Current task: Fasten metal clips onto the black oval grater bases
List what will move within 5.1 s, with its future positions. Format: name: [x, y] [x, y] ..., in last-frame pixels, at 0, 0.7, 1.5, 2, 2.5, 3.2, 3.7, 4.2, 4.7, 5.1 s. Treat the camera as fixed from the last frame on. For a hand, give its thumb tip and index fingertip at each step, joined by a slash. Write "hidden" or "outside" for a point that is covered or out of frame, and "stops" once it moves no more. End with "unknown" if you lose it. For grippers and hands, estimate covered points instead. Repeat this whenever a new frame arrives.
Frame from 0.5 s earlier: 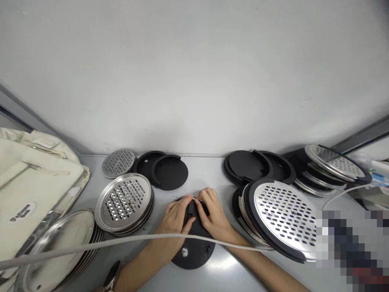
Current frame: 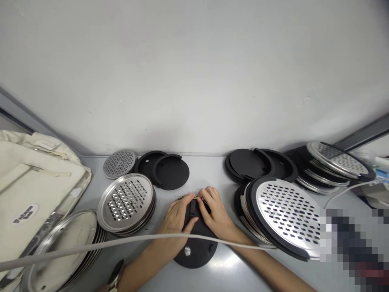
small metal clip: [196, 196] [197, 196] hidden hidden [196, 197] [196, 199] [195, 196] [191, 204] stops
left hand: [193, 216]/[194, 196] [193, 216]/[195, 196] [193, 216]/[194, 195] [193, 216]/[193, 195] [193, 216]/[193, 194] [193, 217]/[190, 193] [194, 217]/[192, 195] [185, 206]/[188, 202] [185, 210]/[191, 206] [185, 208]/[190, 205]
right hand: [200, 199]/[199, 204] [200, 197]/[200, 203] [201, 196]/[197, 203] [201, 197]/[197, 202] [201, 196]/[199, 203] [200, 196]/[200, 204] [201, 197]/[201, 202] [199, 203]/[196, 205] [199, 206]/[196, 206] [197, 208]/[193, 209]

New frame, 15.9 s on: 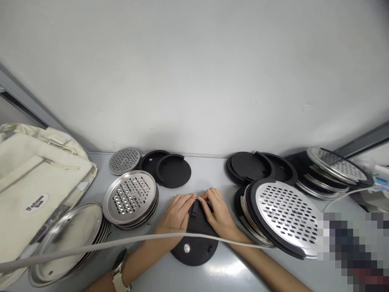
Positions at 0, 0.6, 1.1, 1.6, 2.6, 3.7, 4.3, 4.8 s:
black oval grater base: [194, 230] [194, 230] [194, 231] [194, 231] [194, 231] [193, 234] [191, 240] [191, 238]
small metal clip: [198, 197] [198, 198] [198, 197] [199, 197] [199, 198] [196, 196] [193, 200] [190, 204]
left hand: [185, 210]/[198, 198] [185, 210]/[198, 197] [184, 209]/[198, 197] [183, 209]/[199, 197] [185, 211]/[200, 199] [193, 211]/[195, 198] [190, 204]/[194, 200] [185, 202]/[190, 205]
right hand: [202, 198]/[204, 205] [203, 196]/[204, 203] [203, 196]/[205, 204] [204, 196]/[205, 204] [204, 196]/[205, 203] [202, 192]/[202, 198] [198, 202]/[200, 206] [195, 205]/[196, 208]

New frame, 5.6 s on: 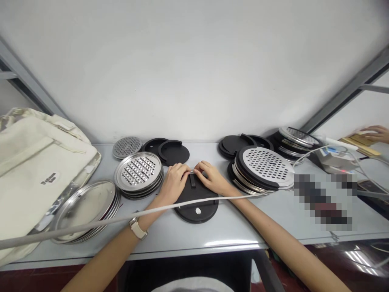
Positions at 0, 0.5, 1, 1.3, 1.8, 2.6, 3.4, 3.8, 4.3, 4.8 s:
black oval grater base: [196, 199] [196, 198] [196, 198] [196, 199] [196, 199] [199, 204] [189, 238] [188, 162] [261, 151] [266, 160]
left hand: [188, 172]/[191, 174] [189, 173]/[192, 176] [188, 172]/[192, 175] [189, 173]/[193, 177] [189, 173]/[193, 176] [191, 225]/[196, 194] [163, 245]/[177, 231] [179, 168]/[181, 159] [245, 138]/[252, 142] [251, 151]/[242, 150]
right hand: [196, 171]/[195, 174] [197, 171]/[194, 175] [195, 173]/[194, 175] [196, 173]/[195, 175] [195, 172]/[196, 177] [231, 199]/[227, 203] [286, 192]/[285, 192] [285, 191]/[291, 185] [285, 191]/[292, 187] [297, 196]/[297, 186]

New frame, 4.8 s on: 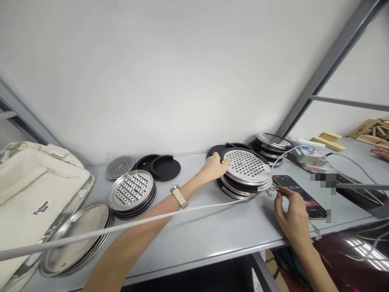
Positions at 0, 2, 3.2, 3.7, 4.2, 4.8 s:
black oval grater base: [246, 166] [254, 167] stops
plain steel oval plate: [75, 237] [78, 231] [190, 213] stops
left hand: [231, 160]/[224, 160] [108, 229]/[103, 229] [196, 235]/[195, 239] [127, 163]/[126, 164] [128, 166]/[124, 169] [127, 164]/[122, 167]
right hand: [277, 196]/[276, 187] [180, 217]/[180, 219] [193, 170]/[190, 172] [187, 178]/[184, 180] stops

